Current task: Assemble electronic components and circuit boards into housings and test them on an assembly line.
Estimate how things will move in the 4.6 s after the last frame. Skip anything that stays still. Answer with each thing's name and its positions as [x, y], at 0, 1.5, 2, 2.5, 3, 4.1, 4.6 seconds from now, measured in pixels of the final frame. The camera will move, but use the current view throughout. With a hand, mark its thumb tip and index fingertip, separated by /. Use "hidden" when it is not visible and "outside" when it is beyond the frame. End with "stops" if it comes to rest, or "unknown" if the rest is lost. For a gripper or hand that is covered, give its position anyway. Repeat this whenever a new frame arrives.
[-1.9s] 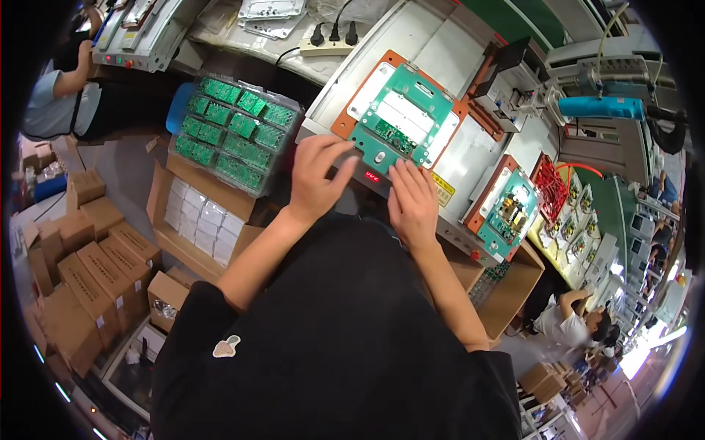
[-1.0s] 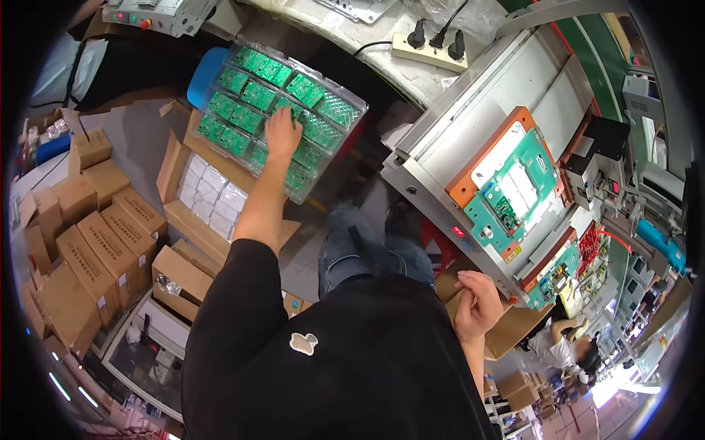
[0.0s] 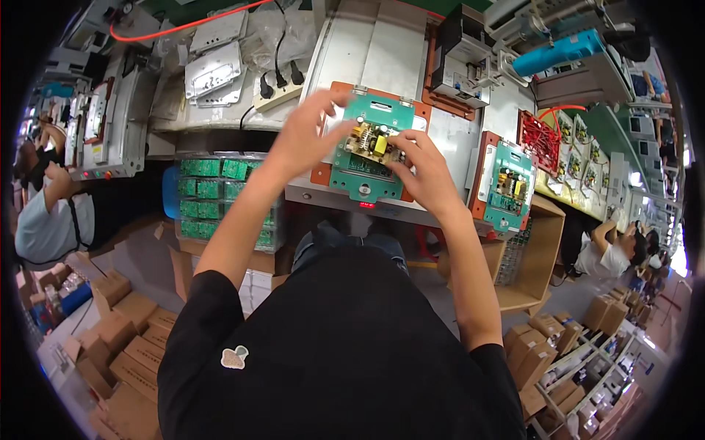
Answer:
yellow power circuit board: [372, 143] [410, 100] stops
white housing with mounted circuit boards: [510, 185] [510, 185] [510, 185] [510, 185] [475, 199] [434, 191] [451, 180]
green hinged fixture lid: [510, 187] [497, 194] [501, 193] [493, 97] [515, 118] stops
red connector wire: hidden hidden hidden hidden hidden [527, 162] [517, 184]
left hand: [351, 124]/[354, 102] [278, 200]/[260, 166] [336, 218]/[329, 192] [383, 242]/[391, 235] [413, 249]/[403, 209] [408, 217]/[387, 176] [438, 213]/[420, 173]
right hand: [392, 170]/[390, 143] [486, 228]/[494, 230] [476, 220]/[490, 216] [472, 125]/[470, 117] [480, 164]/[479, 158] [532, 149]/[529, 135] [522, 187]/[511, 183]

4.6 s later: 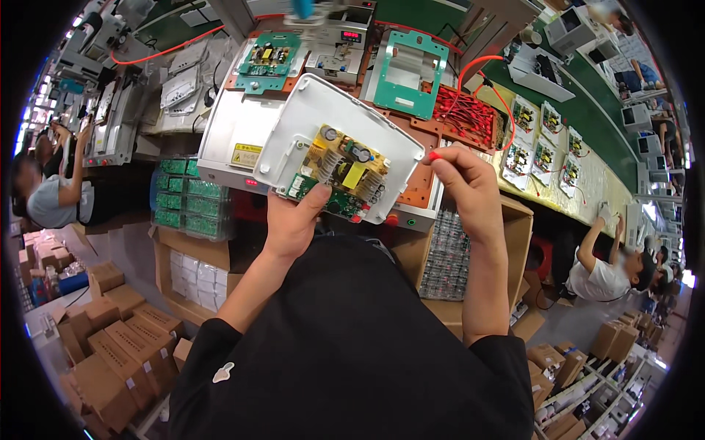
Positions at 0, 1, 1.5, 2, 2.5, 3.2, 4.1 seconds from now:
white housing with mounted circuit boards: [339, 152] [316, 189] [344, 167] [532, 252] [573, 157] stops
red connector wire: [433, 157] [415, 178] [402, 173] [522, 274] hidden hidden hidden
left hand: [326, 187]/[316, 150] [332, 227]/[315, 194] [326, 176]/[325, 155] [357, 251]/[371, 238] [351, 256]/[367, 237] [169, 116]/[168, 100] [145, 104]/[143, 93]
right hand: [438, 160]/[427, 158] [383, 186]/[383, 173] [446, 220]/[456, 203] [491, 272]/[497, 269] [577, 236]/[572, 229] [528, 235]/[517, 231] [494, 281]/[486, 276]

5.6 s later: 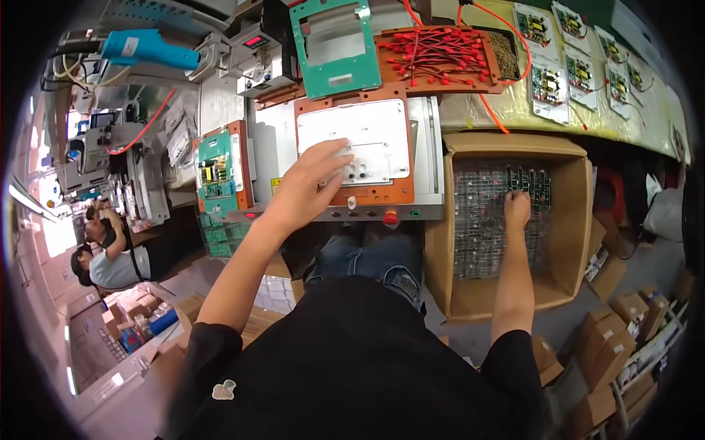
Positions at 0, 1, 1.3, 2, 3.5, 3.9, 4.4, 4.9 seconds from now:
green hinged fixture lid: [336, 46] [336, 46] [336, 46] [380, 24] [328, 135] stops
white plastic housing: [355, 141] [334, 135] stops
small green circuit board: [513, 185] [370, 152] [370, 158] [339, 93] stops
yellow power circuit board: [215, 194] [215, 194] [215, 194] [215, 194] [215, 194] [270, 180] [210, 222] [320, 202]
left hand: [339, 179]/[350, 162] [387, 140]/[388, 126] [388, 148]/[389, 129] [419, 177]/[408, 166] [267, 183]/[261, 179] [295, 186]/[279, 179] [265, 207]/[274, 200] [371, 162]/[379, 152]
right hand: [511, 193]/[513, 196] [431, 135]/[427, 120] [430, 142]/[426, 126] outside [474, 158]/[456, 157] [424, 221]/[396, 216] [304, 227]/[266, 216] [416, 210]/[396, 184]

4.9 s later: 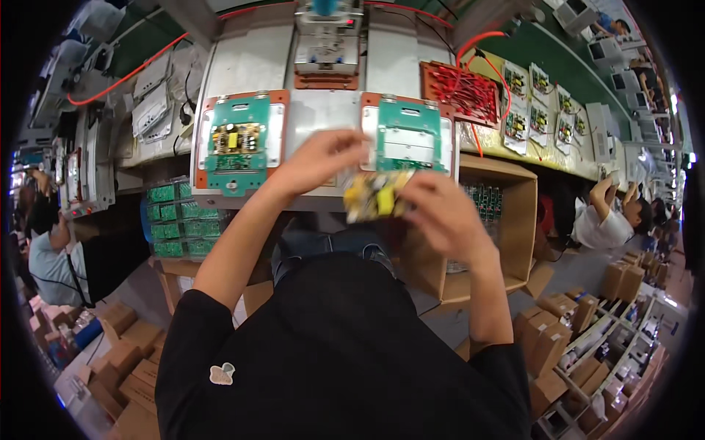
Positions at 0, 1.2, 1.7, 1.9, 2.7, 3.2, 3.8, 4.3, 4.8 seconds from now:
yellow power circuit board: [235, 139] [235, 139] [235, 139] [235, 139] [235, 139] [235, 139] [245, 188] [322, 221] [363, 175]
white housing with small green board: [237, 135] [237, 135] [237, 135] [237, 135] [237, 135] [237, 135] [243, 174] [325, 212] [354, 164]
green hinged fixture lid: [237, 142] [237, 142] [237, 142] [237, 142] [263, 133] [279, 39] [249, 58] stops
yellow power circuit board: [378, 196] [417, 70] stops
red connector wire: hidden hidden hidden hidden hidden hidden hidden [439, 81] [498, 85]
left hand: [366, 169]/[371, 160] [344, 193]/[334, 174] [374, 188]/[367, 170] [380, 188]/[377, 169] [315, 192]/[311, 178] [306, 13]/outside [243, 238]/[258, 199] [280, 232]/[277, 200] [322, 198]/[297, 161]
right hand: [410, 216]/[401, 191] [457, 176]/[465, 158] [463, 184]/[464, 170] [464, 183]/[465, 168] [384, 208]/[373, 199] [337, 99]/[330, 91] [314, 149]/[307, 139] [436, 75]/[441, 79] [496, 95]/[489, 85]

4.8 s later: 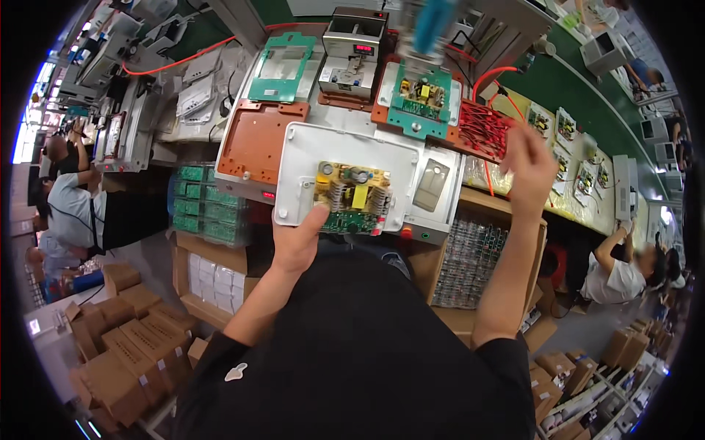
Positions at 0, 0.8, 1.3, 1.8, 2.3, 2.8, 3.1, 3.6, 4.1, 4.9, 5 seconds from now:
yellow power circuit board: [354, 190] [348, 209] [410, 214] [532, 108] [492, 99] hidden hidden hidden hidden hidden hidden
white housing with small green board: [347, 178] [336, 198] [409, 206] [535, 110] [494, 100] hidden hidden hidden hidden hidden hidden
red connector wire: [513, 124] [388, 192] [446, 246] [546, 104] hidden hidden hidden hidden hidden hidden hidden
red connector wire: hidden hidden hidden hidden hidden hidden [515, 108] [589, 192] [538, 315] [487, 266] [499, 298]
white plastic housing: [195, 98] [195, 98] [195, 98] [195, 98] [195, 98] [195, 98] [195, 98] [195, 98] [209, 98] [277, 147] [265, 141]
left hand: [322, 209]/[308, 172] [327, 228]/[319, 209] [370, 206]/[372, 184] [363, 279]/[376, 257] [326, 287]/[329, 264] [358, 272]/[361, 252] [345, 234]/[348, 211] [236, 137]/[231, 128] [207, 110]/[207, 97] [274, 174]/[287, 154] [254, 166]/[267, 147]
right hand: [510, 135]/[505, 124] [399, 203]/[398, 192] [449, 250]/[454, 224] [542, 125]/[554, 123] [500, 113]/[502, 111] [488, 116]/[485, 112] [506, 108]/[509, 112] [586, 188]/[593, 180] [545, 281]/[533, 283] [496, 245]/[480, 239] [515, 273]/[500, 266]

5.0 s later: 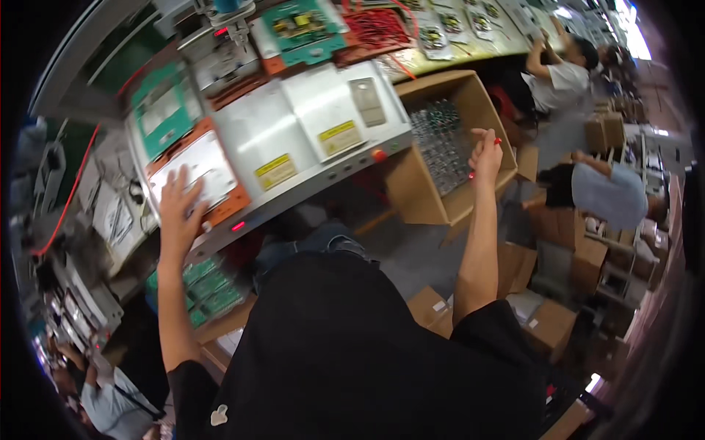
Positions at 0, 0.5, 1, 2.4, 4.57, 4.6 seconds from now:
green hinged fixture lid: [163, 108] [163, 108] [163, 108] [214, 57] [187, 175] [187, 175]
red connector wire: [485, 158] [430, 140] [472, 150] [233, 2] [320, 223] [300, 224]
white plastic housing: [195, 176] [166, 207] [173, 184] [189, 165] stops
small green circuit board: hidden [439, 127] [457, 108] [208, 189] stops
left hand: [202, 204]/[201, 180] [151, 238]/[153, 220] [179, 197]/[175, 179] [295, 184]/[276, 176] [177, 237]/[190, 227] [185, 236]/[201, 229]
right hand: [483, 129]/[466, 132] [434, 141]/[435, 141] [476, 127]/[476, 124] [235, 13]/[236, 4] [306, 230]/[290, 225] [294, 236]/[270, 225]

